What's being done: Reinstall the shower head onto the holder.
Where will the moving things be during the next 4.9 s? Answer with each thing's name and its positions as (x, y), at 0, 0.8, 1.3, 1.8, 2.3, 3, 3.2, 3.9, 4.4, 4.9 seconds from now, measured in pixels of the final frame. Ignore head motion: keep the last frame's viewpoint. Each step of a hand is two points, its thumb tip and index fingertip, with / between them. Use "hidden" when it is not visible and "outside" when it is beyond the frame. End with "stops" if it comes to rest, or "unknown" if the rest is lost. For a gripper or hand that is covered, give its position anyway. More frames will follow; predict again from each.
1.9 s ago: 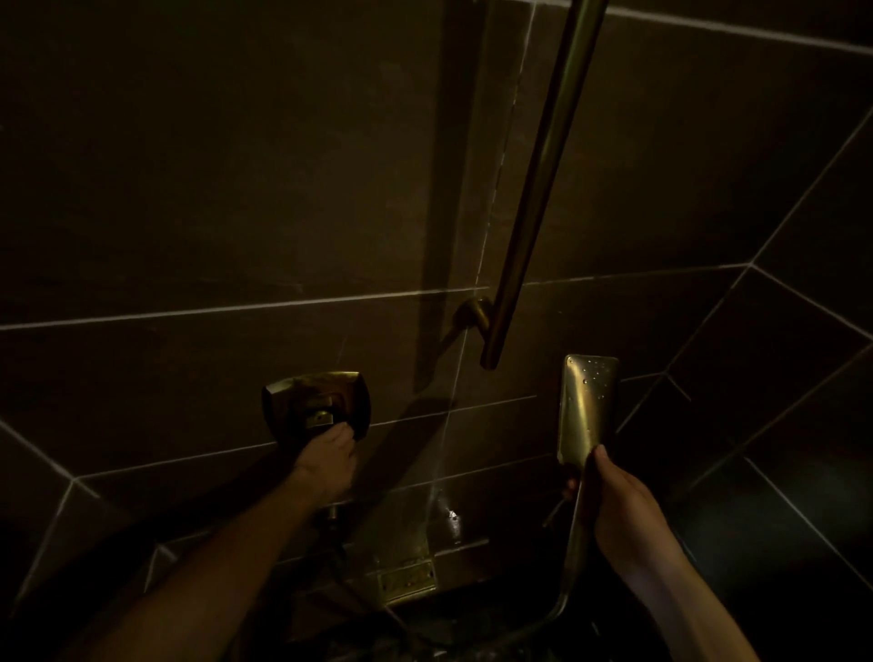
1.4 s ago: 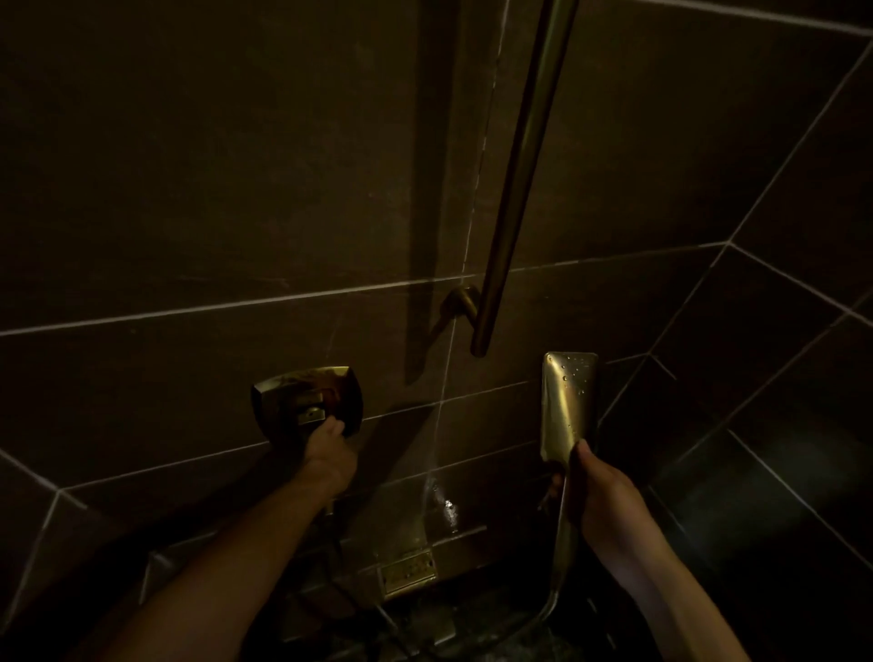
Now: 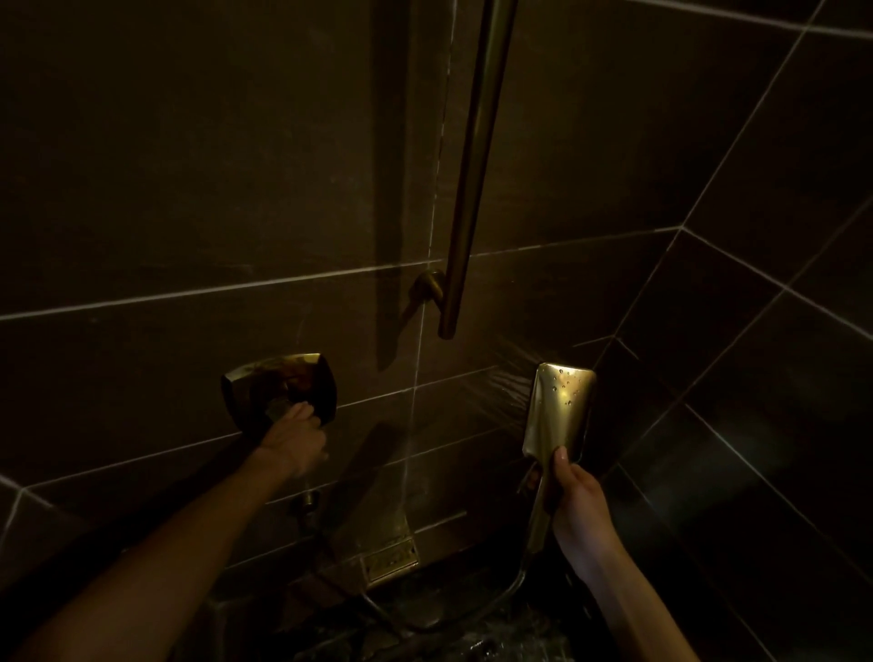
metal handheld shower head: (555, 430) (557, 430) (553, 428) (550, 425) (546, 419) (547, 419) (549, 419) (547, 415) stops
right hand: (558, 455)/(531, 458) (555, 456)/(530, 460) (553, 454)/(527, 460) (550, 451)/(524, 454) (544, 442)/(519, 449) (545, 442)/(519, 449) (546, 443)/(520, 448) (545, 439)/(520, 445) stops

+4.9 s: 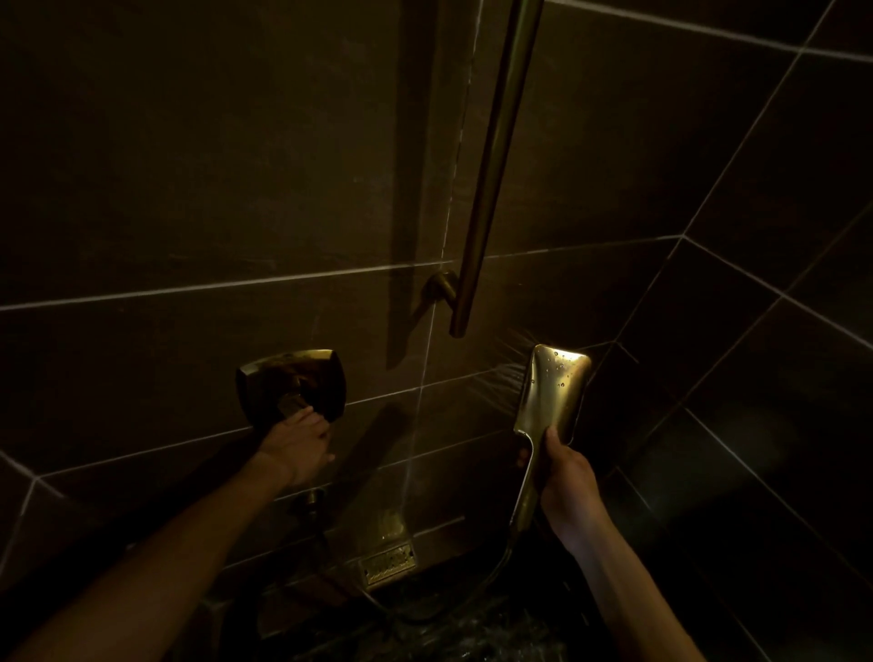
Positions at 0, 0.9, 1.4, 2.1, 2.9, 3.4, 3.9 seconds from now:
metal handheld shower head: (550, 411) (545, 406) (543, 404) (538, 400) (536, 393) (555, 377) (584, 264)
metal faucet lever: (293, 410) (292, 409) (293, 408) (294, 408) (295, 410) (301, 409) (320, 413)
left hand: (332, 452)/(325, 433) (333, 451)/(327, 431) (331, 452)/(325, 432) (329, 449)/(327, 426) (313, 461)/(311, 445) (325, 449)/(317, 448) (358, 182)/(355, 162)
right hand: (547, 433)/(522, 440) (543, 428)/(519, 439) (541, 425)/(516, 437) (539, 421)/(515, 431) (536, 413)/(511, 424) (536, 418)/(534, 419) (576, 301)/(562, 297)

